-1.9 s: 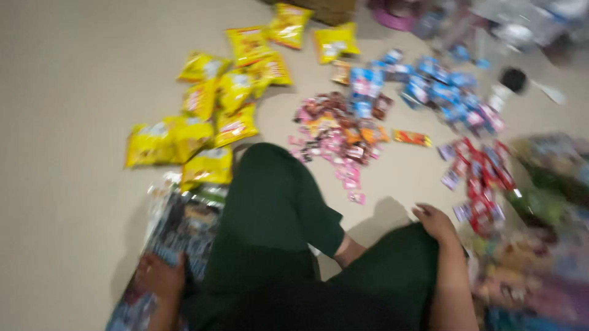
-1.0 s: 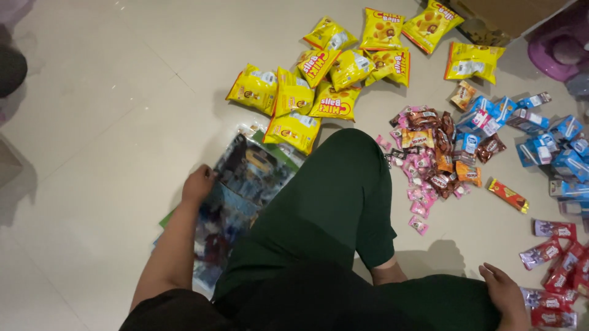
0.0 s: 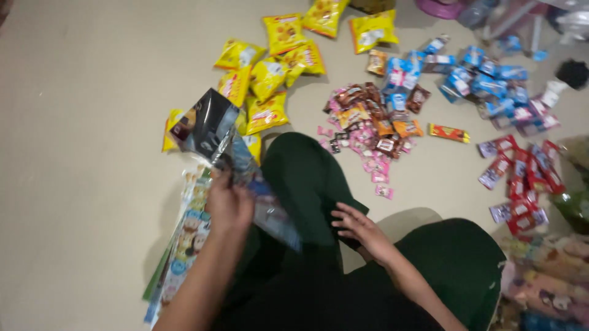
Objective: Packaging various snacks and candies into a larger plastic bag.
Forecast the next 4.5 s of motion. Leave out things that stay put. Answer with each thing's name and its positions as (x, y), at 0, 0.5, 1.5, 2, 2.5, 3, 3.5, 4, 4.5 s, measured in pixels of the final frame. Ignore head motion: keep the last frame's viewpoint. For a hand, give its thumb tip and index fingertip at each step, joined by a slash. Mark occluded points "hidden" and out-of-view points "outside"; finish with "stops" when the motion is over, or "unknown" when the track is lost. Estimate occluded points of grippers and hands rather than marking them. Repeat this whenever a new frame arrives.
Spider-Man plastic bag: (235, 165) (273, 120) (308, 150) (300, 162) (342, 121) (356, 150) (368, 147) (339, 102) (306, 74)
blue milk carton: (398, 105) (398, 105) (398, 105) (398, 105) (398, 105) (398, 105) (398, 105) (396, 102) (414, 110)
left hand: (230, 166)/(234, 159) (248, 123)/(271, 118) (283, 134)/(281, 132) (250, 147)/(251, 149) (282, 123)/(264, 110) (358, 198)/(370, 173) (356, 169)/(357, 176) (301, 121)/(309, 108) (311, 122)/(328, 92)
right hand: (348, 217)/(342, 203) (470, 272)/(479, 263) unknown

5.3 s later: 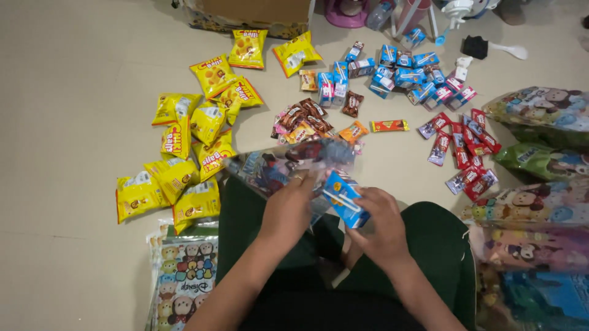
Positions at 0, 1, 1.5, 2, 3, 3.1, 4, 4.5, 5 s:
Spider-Man plastic bag: (285, 170) (315, 173) (319, 169) (323, 173) (357, 233) (355, 242) (363, 242) (392, 246) (366, 256)
blue milk carton: (345, 199) (323, 182) hidden hidden hidden hidden hidden hidden hidden
yellow Chiki Balls packet: (197, 203) (197, 203) (197, 203) (197, 203) (197, 203) (197, 203) (196, 206) (263, 241) (361, 235)
brown snack packet: (339, 154) (339, 154) (339, 154) (337, 164) (373, 169) stops
left hand: (309, 200)/(316, 174) (313, 197)/(325, 154) (315, 171)/(322, 143) (325, 168)/(326, 131) (302, 229)/(342, 191) (296, 248)/(340, 201) (197, 213)/(177, 216) (193, 250)/(195, 227) (323, 245)/(323, 227)
right hand: (347, 221)/(355, 199) (324, 202)/(329, 176) (333, 174)/(343, 151) (328, 174)/(331, 154) (411, 234)/(407, 225) (415, 248)/(407, 235) (420, 251)/(412, 242) (415, 257)/(411, 242) (417, 252)/(414, 237)

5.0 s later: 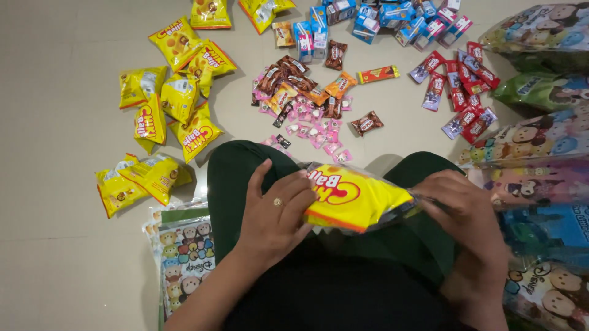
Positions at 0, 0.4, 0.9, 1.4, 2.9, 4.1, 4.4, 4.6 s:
Spider-Man plastic bag: (364, 216) (363, 215) (353, 167) (342, 110) (349, 160) (347, 167) (351, 173) (344, 176)
yellow Chiki Balls packet: (354, 198) (360, 194) (345, 169) (335, 120) (340, 140) (331, 139) (333, 143) (333, 146)
brown snack packet: (365, 123) (365, 123) (365, 123) (365, 123) (365, 123) (397, 88) (393, 156) (369, 172)
left hand: (315, 214)/(312, 195) (336, 216)/(330, 179) (309, 151)/(311, 134) (303, 115)/(304, 83) (310, 194)/(323, 132) (307, 188)/(317, 126) (309, 191)/(320, 130) (307, 194)/(318, 135)
right hand: (416, 206)/(412, 191) (414, 199)/(411, 186) (412, 164)/(409, 160) (415, 80)/(409, 72) (369, 164)/(375, 129) (414, 92)/(411, 86) (435, 152)/(453, 137) (386, 170)/(390, 161)

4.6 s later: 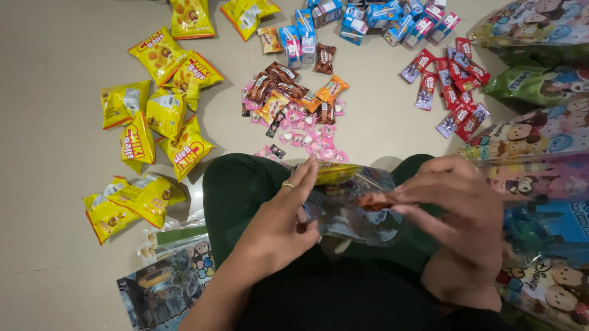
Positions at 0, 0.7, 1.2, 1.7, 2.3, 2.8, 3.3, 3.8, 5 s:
Spider-Man plastic bag: (350, 204) (351, 191) (340, 170) (355, 179) (360, 187) (354, 180) (356, 184) (357, 194) (365, 198)
yellow Chiki Balls packet: (335, 173) (338, 163) (346, 145) (344, 155) (334, 159) hidden hidden hidden hidden
brown snack packet: (375, 200) (345, 176) (345, 166) (348, 168) (347, 170) (346, 172) (348, 171) hidden (354, 183)
red and purple snack sachet: (425, 90) (425, 90) (428, 87) (443, 74) hidden hidden hidden hidden hidden
small pink candy: (340, 108) (340, 108) (340, 108) (340, 108) (340, 108) (343, 108) (357, 105) hidden hidden
small pink candy: hidden hidden hidden hidden hidden hidden hidden (339, 127) (368, 202)
left hand: (312, 225)/(319, 162) (295, 210)/(318, 162) (296, 198)/(314, 182) (296, 199)/(317, 161) (312, 208)/(322, 156) (304, 211)/(323, 161) (318, 217)/(331, 160) (318, 235)/(333, 175) (333, 228)/(342, 167)
right hand: (395, 202)/(399, 193) (436, 120)/(435, 122) (408, 110)/(409, 103) (440, 98)/(447, 84) (401, 159)/(407, 121) (341, 112)/(338, 102) (360, 101)/(361, 93) (377, 97)/(368, 100) (401, 220)/(403, 181)

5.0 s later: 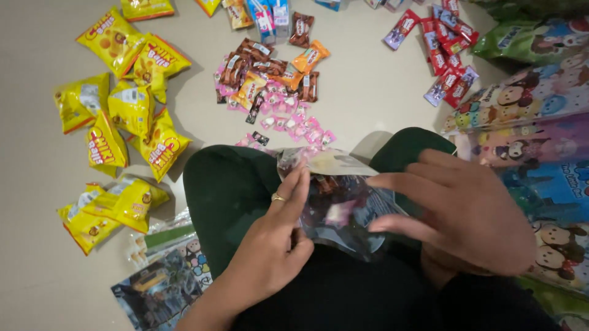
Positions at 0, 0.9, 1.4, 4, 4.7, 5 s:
Spider-Man plastic bag: (339, 200) (338, 206) (301, 150) (501, 67) stops
yellow Chiki Balls packet: hidden hidden (287, 149) (557, 52) hidden hidden
bunch of red snack sachets: (446, 39) (446, 39) (446, 39) (441, 38) (377, 87) (380, 90)
left hand: (307, 235)/(311, 169) (300, 239)/(305, 174) (283, 199)/(251, 147) (211, 215)/(186, 188) (161, 226)/(133, 222) (115, 269)/(93, 279)
right hand: (377, 225)/(377, 181) (408, 183)/(402, 134) (349, 147)/(346, 149) (417, 31)/(442, 15) (370, 105)/(382, 84) (385, 124)/(391, 116)

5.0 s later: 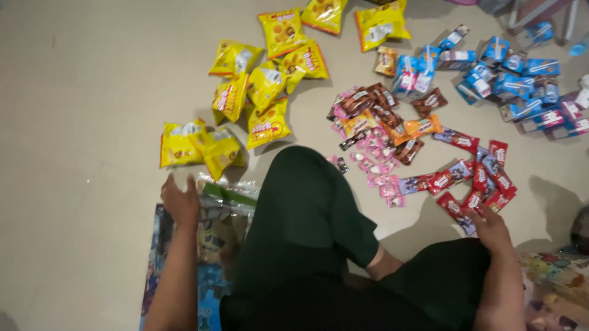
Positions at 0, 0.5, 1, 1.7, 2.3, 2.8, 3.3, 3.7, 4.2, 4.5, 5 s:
Spider-Man plastic bag: (158, 257) (172, 246) (191, 272) (161, 232) (194, 228) (332, 160) (471, 248) (379, 238) (347, 184) (346, 187) (343, 192)
blue Tayo plastic bag: (210, 271) (210, 271) (210, 271) (199, 261) (217, 220) stops
yellow Chiki Balls packet: (304, 63) (304, 63) (304, 63) (304, 63) (304, 63) (304, 63) (304, 63) (304, 63) (304, 63) (301, 61) (344, 88)
left hand: (190, 179)/(170, 175) (171, 222)/(150, 228) (192, 230)/(183, 226) (158, 211)/(161, 213) (172, 199)/(181, 197) (232, 102)/(254, 87) (435, 300)/(431, 212) (350, 220)/(346, 199) (309, 207)/(320, 194) unknown
right hand: (466, 209)/(475, 206) (467, 207)/(477, 203) (472, 208)/(478, 202) (470, 207)/(476, 201) (419, 196)/(423, 178) (406, 196)/(408, 197) (496, 268)/(530, 247) (386, 202)/(404, 162) (318, 59)/(327, 56) (299, 61)/(324, 57) (344, 94)/(358, 89)

